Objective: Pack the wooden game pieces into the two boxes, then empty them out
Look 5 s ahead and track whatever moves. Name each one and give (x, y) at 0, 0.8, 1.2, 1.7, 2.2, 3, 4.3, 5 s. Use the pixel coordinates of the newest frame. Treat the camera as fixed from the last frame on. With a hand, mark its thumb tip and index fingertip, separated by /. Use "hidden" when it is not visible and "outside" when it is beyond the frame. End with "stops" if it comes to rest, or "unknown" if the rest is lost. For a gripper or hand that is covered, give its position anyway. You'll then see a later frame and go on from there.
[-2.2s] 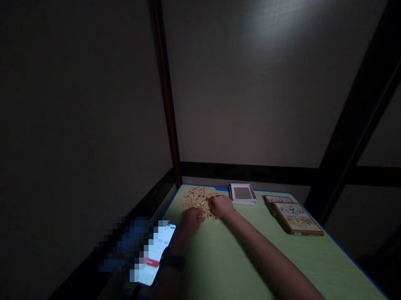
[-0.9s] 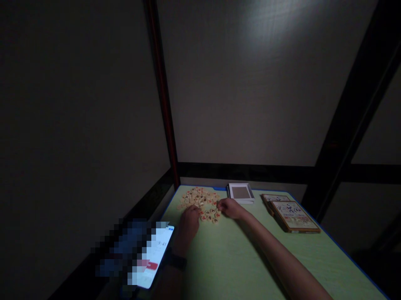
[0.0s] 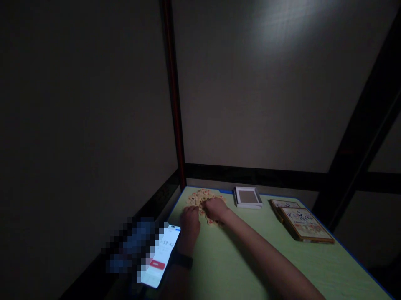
round wooden game piece: hidden (237, 217) (234, 219) (234, 220) (230, 220) (227, 218) hidden hidden
left hand: (194, 215)/(198, 210) (195, 214)/(199, 209) (192, 215)/(197, 210) (198, 214)/(202, 212) (202, 216)/(204, 214) (209, 226)/(204, 213) (209, 225)/(205, 214) (208, 225)/(207, 217)
right hand: (208, 213)/(205, 209) (233, 220)/(231, 216) (234, 222)/(229, 217) (235, 223)/(230, 217) (232, 223)/(227, 218) (234, 222)/(228, 218) (215, 209)/(208, 209) (204, 209)/(202, 207)

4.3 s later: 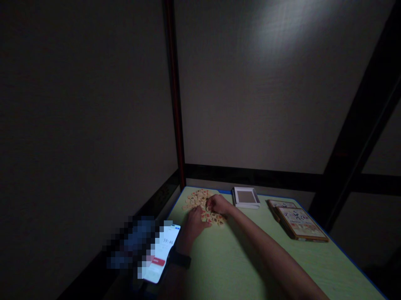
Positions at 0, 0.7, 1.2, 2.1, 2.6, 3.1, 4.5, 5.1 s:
round wooden game piece: hidden (201, 203) (207, 207) hidden hidden hidden hidden hidden
round wooden game piece: hidden hidden hidden hidden (212, 197) (222, 199) (217, 205) hidden
left hand: (208, 224)/(204, 214) (207, 224)/(206, 216) (208, 225)/(205, 218) (206, 219)/(202, 215) (205, 218)/(201, 216) (204, 215)/(203, 219) (201, 215)/(203, 218) (197, 216)/(201, 218)
right hand: (214, 209)/(207, 209) (203, 209)/(201, 207) (214, 206)/(207, 206) (215, 204)/(210, 203) (217, 202)/(213, 201) (228, 203)/(225, 205) (223, 205)/(217, 208) (207, 207)/(205, 202)

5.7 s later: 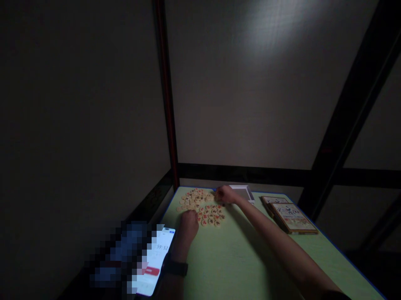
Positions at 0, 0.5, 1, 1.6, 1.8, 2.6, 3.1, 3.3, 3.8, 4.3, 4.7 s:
round wooden game piece: hidden hidden hidden (189, 206) (191, 208) (222, 203) hidden hidden hidden hidden hidden
left hand: (194, 216)/(197, 220) (191, 217)/(194, 219) (181, 216)/(190, 210) (185, 218)/(188, 215) (185, 217)/(189, 216) (186, 215)/(191, 212) (181, 208)/(187, 205) (185, 207)/(189, 207) (187, 211)/(189, 214) (185, 213)/(186, 216) (186, 212)/(185, 215)
right hand: (220, 199)/(215, 199) (222, 202)/(217, 204) (212, 202)/(211, 205) (197, 215)/(190, 211) (198, 212)/(192, 214) (227, 203)/(223, 204) (231, 213)/(220, 206) stops

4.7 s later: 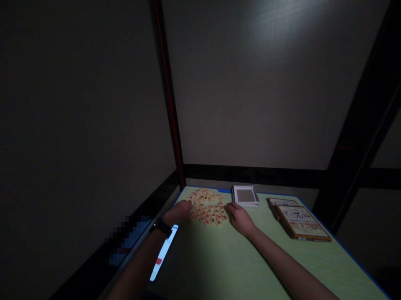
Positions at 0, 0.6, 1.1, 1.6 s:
round wooden game piece: (190, 207) (197, 212) (194, 214) hidden

